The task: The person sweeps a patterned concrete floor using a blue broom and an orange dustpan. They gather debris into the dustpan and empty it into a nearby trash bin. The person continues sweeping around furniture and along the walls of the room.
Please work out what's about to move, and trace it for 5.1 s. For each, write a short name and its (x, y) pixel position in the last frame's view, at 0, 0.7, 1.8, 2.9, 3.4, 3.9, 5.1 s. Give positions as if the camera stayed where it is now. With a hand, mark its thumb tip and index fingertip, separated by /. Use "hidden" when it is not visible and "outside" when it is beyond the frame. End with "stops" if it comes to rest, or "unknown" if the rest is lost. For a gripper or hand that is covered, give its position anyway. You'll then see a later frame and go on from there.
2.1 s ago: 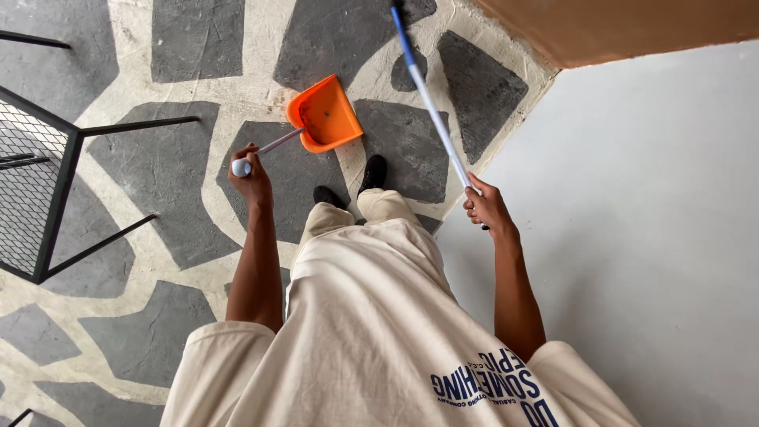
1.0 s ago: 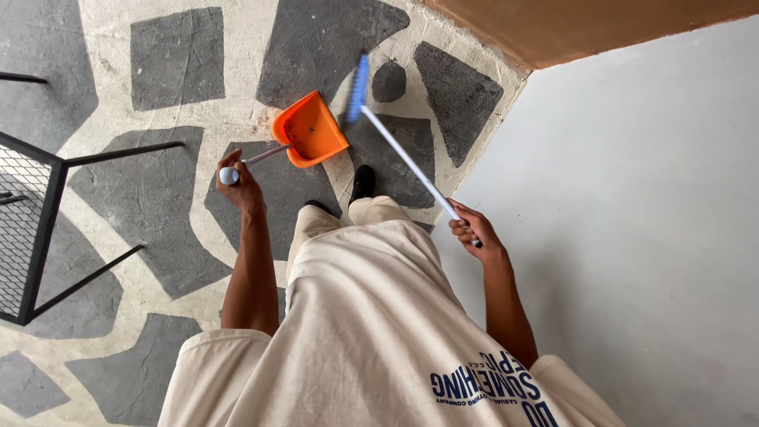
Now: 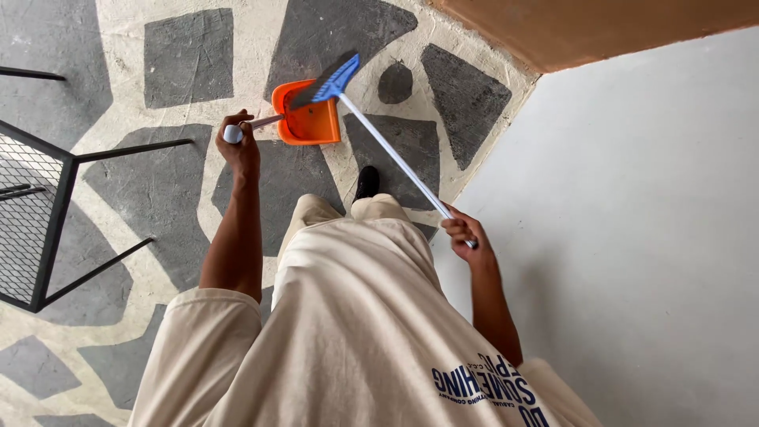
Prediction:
orange long-handled dustpan: (308, 120) (298, 108) (234, 104) (198, 74) (178, 66) (134, 67) outside
blue broom with black bristles: (359, 116) (422, 178) (321, 145) (270, 111) (305, 90) (183, 40) (153, 9)
left hand: (247, 125)/(253, 117) (243, 120)/(250, 115) (222, 89)/(229, 87) (195, 51)/(197, 49) (158, 52)/(157, 54) (91, 64)/(87, 59) (75, 33)/(73, 23)
right hand: (452, 213)/(438, 204) (418, 254)/(415, 249) (335, 274)/(335, 267) (304, 196)/(304, 189) (304, 184)/(318, 171) (266, 142)/(278, 129) outside/(271, 9)

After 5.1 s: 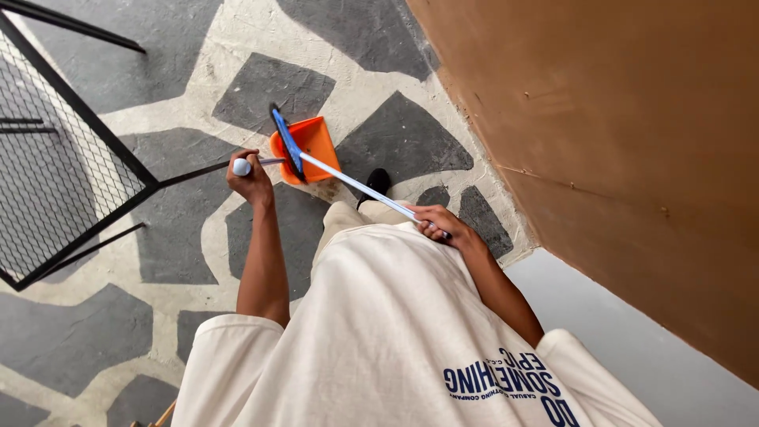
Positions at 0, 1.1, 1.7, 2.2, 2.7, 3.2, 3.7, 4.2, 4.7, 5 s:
orange long-handled dustpan: (308, 149) (255, 208) (227, 229) (219, 137) (223, 91) (221, 93) (184, 60) (185, 57) (157, 45) (133, 29)
blue broom with black bristles: (323, 166) (293, 205) (339, 133) (368, 31) (310, 70) (263, 69) outside (238, 41) outside outside
left hand: (252, 156)/(257, 152) (218, 230)/(219, 226) (191, 295)/(185, 286) (184, 194)/(174, 185) (185, 119)/(177, 105) (179, 129)/(170, 116) (155, 108)/(147, 95) (151, 96)/(148, 81) (135, 84)/(135, 74) (121, 84)/(113, 67)
right hand: (415, 215)/(409, 206) (371, 234)/(367, 222) (391, 215)/(396, 197) (413, 110)/(411, 105) (378, 114)/(375, 115) (373, 92)/(365, 85) outside (338, 61)/(332, 59) outside outside

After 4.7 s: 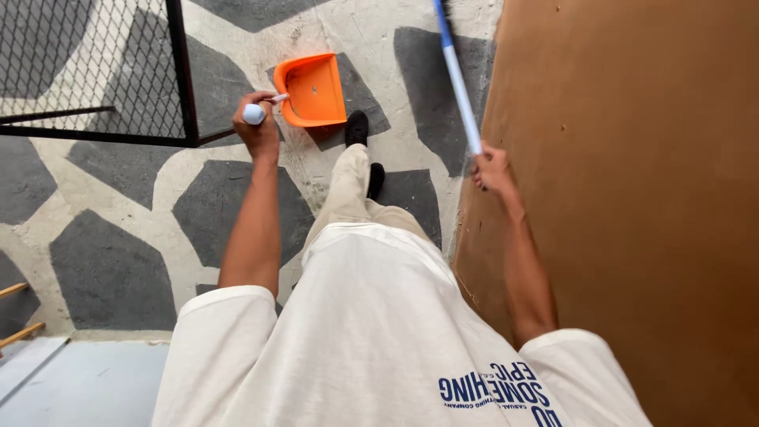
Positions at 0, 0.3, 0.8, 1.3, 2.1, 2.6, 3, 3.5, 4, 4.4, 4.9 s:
orange long-handled dustpan: (310, 91) (297, 56) (292, 29) (302, 42) (284, 64) (272, 73) (264, 73) (304, 21) (309, 18) (308, 18) (313, 36)
blue broom with black bristles: (453, 65) (493, 4) (425, 10) (347, 57) outside (324, 75) outside outside outside (391, 19) outside
left hand: (266, 105)/(274, 100) (249, 88)/(256, 74) (243, 76)/(247, 60) (258, 42)/(262, 28) (258, 96)/(259, 91) (259, 90)/(267, 89) (256, 125)/(269, 126) (301, 27)/(308, 43) (299, 24)/(308, 39) (298, 25)/(306, 30) (254, 83)/(258, 82)
right hand: (474, 155)/(471, 150) (501, 67)/(493, 71) (447, 115)/(444, 107) (431, 127)/(424, 119) (452, 38)/(453, 42) (415, 123)/(408, 118) (457, 98)/(452, 83) (478, 65)/(476, 57) (500, 79)/(494, 66) (480, 71)/(471, 65) (499, 98)/(497, 95)

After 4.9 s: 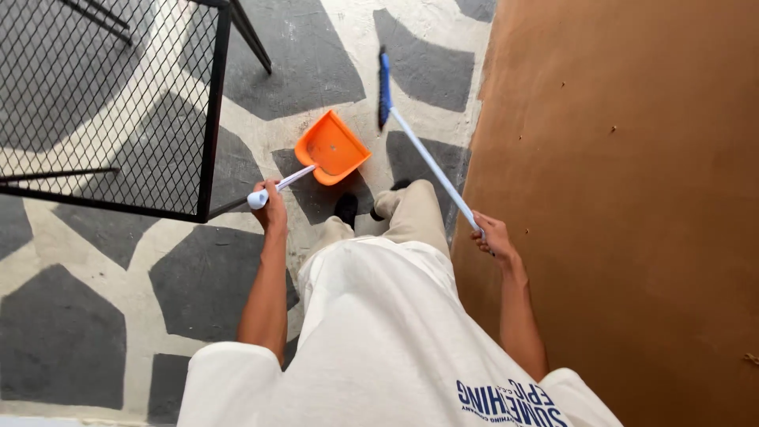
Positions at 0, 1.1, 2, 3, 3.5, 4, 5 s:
orange long-handled dustpan: (330, 149) (388, 48) (386, 23) (407, 18) (413, 18) (410, 4) (398, 8)
blue broom with black bristles: (406, 128) (497, 45) (490, 34) (458, 37) (486, 38) (487, 5) (474, 6)
left hand: (275, 180)/(278, 179) (293, 162)/(299, 180) (301, 123)/(303, 143) (361, 9)/(354, 9) (359, 10)/(365, 2) outside (339, 13)/(349, 4)
right hand: (475, 212)/(473, 207) (543, 117)/(544, 117) (530, 118)/(531, 114) (494, 104)/(489, 98) (511, 142)/(509, 136) (506, 92)/(501, 92) (505, 87)/(502, 79)

